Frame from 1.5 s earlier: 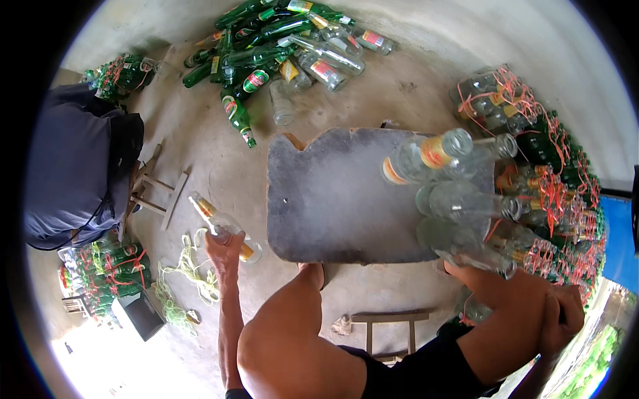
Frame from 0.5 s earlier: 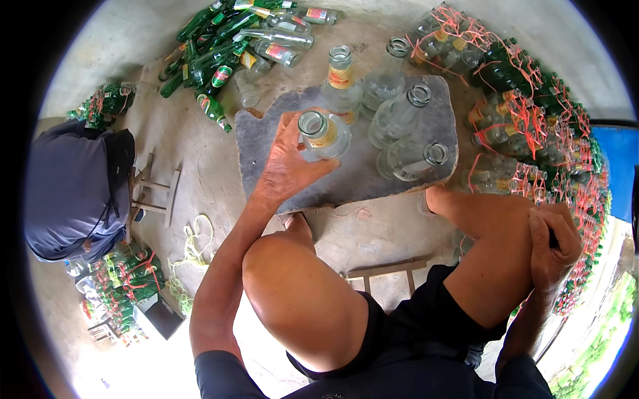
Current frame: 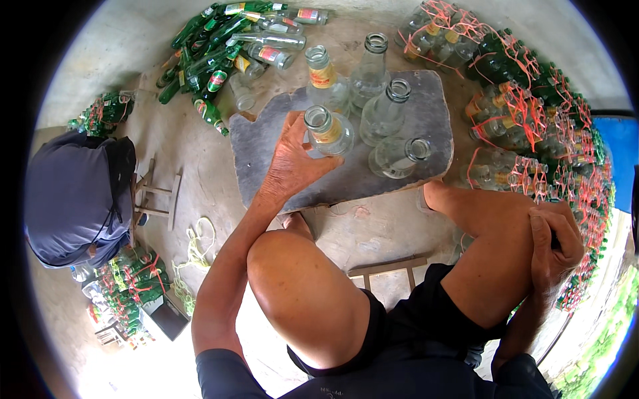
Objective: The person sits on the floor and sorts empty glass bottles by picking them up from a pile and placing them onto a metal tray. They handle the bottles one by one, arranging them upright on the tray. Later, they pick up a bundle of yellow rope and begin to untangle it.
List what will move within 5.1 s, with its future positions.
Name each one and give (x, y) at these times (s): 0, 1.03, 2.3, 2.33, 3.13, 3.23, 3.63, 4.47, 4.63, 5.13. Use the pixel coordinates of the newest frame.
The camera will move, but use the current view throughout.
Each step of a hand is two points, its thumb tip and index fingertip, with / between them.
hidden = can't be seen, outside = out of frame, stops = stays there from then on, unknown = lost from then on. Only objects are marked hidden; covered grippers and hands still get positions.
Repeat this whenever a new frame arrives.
clear glass bottle with yellow label: (327, 131) (341, 130) stops
unlabelled clear glass bottle: (241, 92) (241, 92) (241, 92) (241, 92) (241, 92) (241, 92) (241, 92) (243, 92) (244, 97) (248, 116)
left hand: (336, 161)/(325, 112) (349, 159)/(340, 111) (340, 159)/(333, 123) (340, 159)/(332, 124) (229, 101)/(226, 101) (234, 101)/(230, 103) (244, 105)/(233, 112) (253, 102)/(250, 110) (255, 110)/(250, 116) (256, 149)/(246, 146)
right hand: (538, 217)/(539, 213) (541, 217)/(539, 215) (538, 216)/(536, 212) (537, 215)/(535, 212) (544, 209)/(540, 210) (543, 206)/(539, 207) (540, 179)/(540, 185) (538, 175)/(553, 190) (545, 183)/(559, 196) (548, 188)/(561, 200)

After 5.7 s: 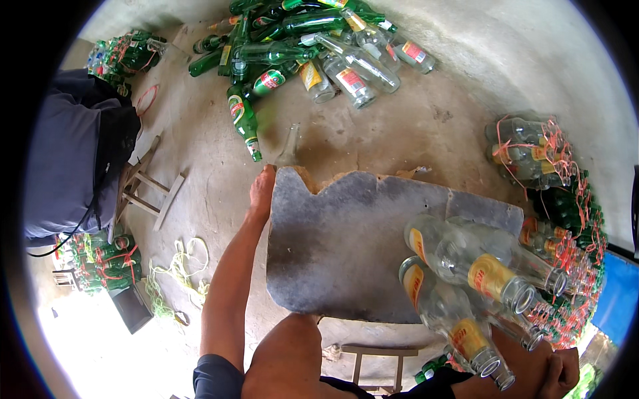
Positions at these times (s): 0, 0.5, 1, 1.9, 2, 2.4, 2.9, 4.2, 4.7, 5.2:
unlabelled clear glass bottle: (288, 155) (233, 202) (241, 312) outside outside (438, 376) (425, 364) (431, 357) stops
left hand: (282, 176)/(276, 171) (246, 211)/(225, 198) (275, 336)/(244, 292) outside/(391, 383) (341, 388)/(356, 362) (336, 364)/(348, 326) (341, 359)/(356, 320) (360, 361)/(377, 322) (359, 358)/(375, 322) (367, 357)/(381, 331)
right hand: (547, 360)/(549, 370) (543, 377)/(541, 379) outside outside outside (454, 389)/(477, 378) (442, 379)/(465, 364) (448, 377)/(470, 372) outside/(495, 396) outside/(534, 394)

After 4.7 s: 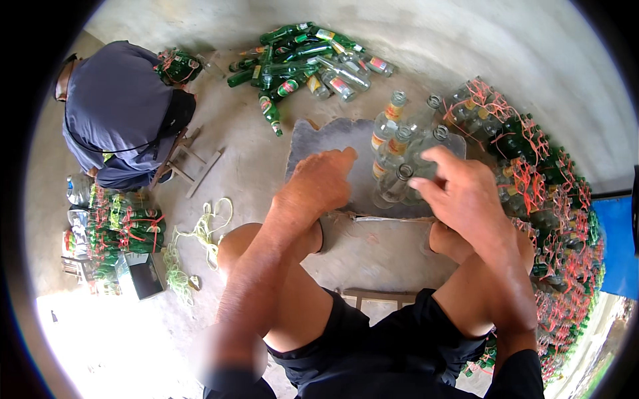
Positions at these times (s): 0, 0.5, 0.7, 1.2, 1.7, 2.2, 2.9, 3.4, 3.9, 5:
left hand: (338, 182)/(345, 158) (343, 182)/(350, 164) (346, 178)/(351, 161) (307, 134)/(315, 124) (308, 80)/(308, 75) (311, 67)/(309, 60) (311, 68)/(311, 63) (318, 63)/(318, 66) (329, 65)/(323, 69) (322, 46)/(317, 47)
right hand: (419, 183)/(430, 162) (509, 252)/(518, 234) (503, 256)/(513, 236) (502, 257)/(510, 239) (506, 239)/(511, 228) (512, 208)/(512, 205) (509, 192)/(513, 190) (511, 196)/(513, 193) (514, 203)/(516, 198) (511, 245)/(517, 234)

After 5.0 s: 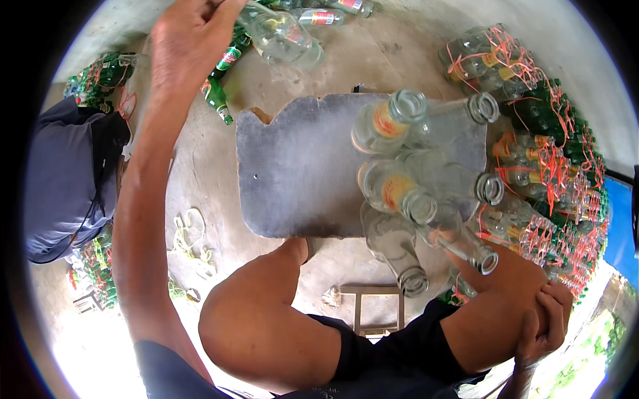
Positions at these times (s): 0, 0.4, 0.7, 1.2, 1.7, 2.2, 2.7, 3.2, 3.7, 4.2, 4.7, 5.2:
unlabelled clear glass bottle: (280, 36) (270, 104) (296, 136) (320, 137) (320, 137) (323, 140) (325, 130) stops
left hand: (235, 1)/(225, 7) (225, 69)/(208, 74) (265, 107)/(247, 106) (293, 114)/(279, 111) (299, 130)/(281, 122) (312, 138)/(294, 124) (317, 134)/(297, 97) (290, 123)/(285, 90) (272, 50)/(264, 43) (282, 23)/(271, 22) (277, 28)/(279, 27) (280, 24)/(281, 25)
right hand: (532, 313)/(543, 297) (527, 320)/(539, 304) (525, 322)/(538, 305) (526, 321)/(539, 304) (524, 321)/(536, 307) (523, 322)/(536, 306) (523, 321)/(536, 306) (530, 314)/(537, 299) (543, 289)/(539, 302) (551, 282)/(548, 289) (558, 292)/(557, 300) (560, 286)/(559, 294)

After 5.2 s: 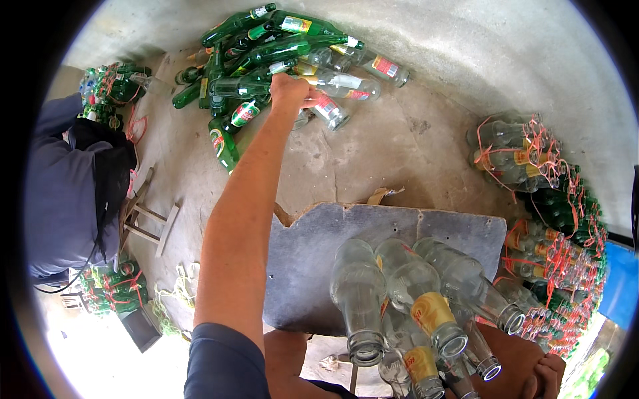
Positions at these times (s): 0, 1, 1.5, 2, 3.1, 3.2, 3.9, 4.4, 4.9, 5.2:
clear glass bottle with yellow and red labels: (344, 88) (352, 108) (315, 139) (260, 343) (350, 398) (350, 397) (364, 395) (370, 386) (361, 374) (361, 374)
left hand: (306, 86)/(307, 86) (335, 87)/(324, 85) (268, 95)/(260, 96) (189, 294)/(176, 290) (326, 375)/(318, 382) (328, 375)/(320, 382) (355, 380)/(349, 391) (355, 376)/(362, 385) (280, 242)/(274, 234) (295, 164)/(297, 142)
right hand: (543, 368)/(541, 375) (536, 366)/(534, 371) outside/(522, 394) outside/(518, 398) outside outside outside outside outside/(518, 398) (521, 380)/(524, 379)

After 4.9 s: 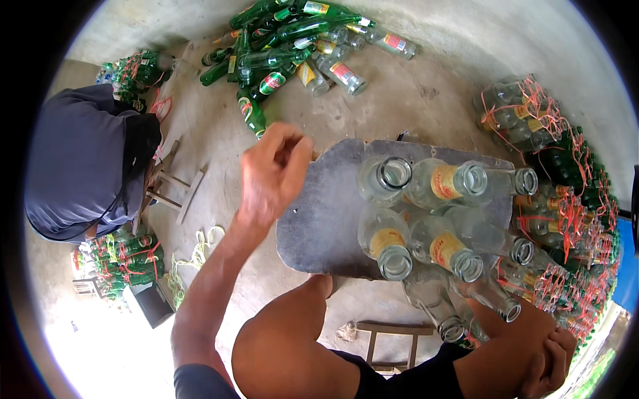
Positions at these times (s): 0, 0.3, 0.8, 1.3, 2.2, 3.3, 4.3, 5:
clear glass bottle with yellow and red labels: (342, 75) (342, 75) (342, 75) (340, 67) (344, 72) (379, 103) (379, 107) (375, 85)
left hand: (308, 151)/(303, 145) (318, 114)/(320, 97) (336, 97)/(346, 77) (343, 101)/(353, 78) (351, 112)/(361, 87) (378, 105)/(368, 88) (378, 101)/(361, 81) (374, 111)/(382, 92)
right hand: (543, 351)/(551, 341) (549, 330)/(551, 331) (554, 326)/(561, 320) (563, 333)/(563, 337) (564, 333)/(560, 337) (562, 361)/(559, 350) (570, 305)/(566, 312) (565, 311)/(563, 316)

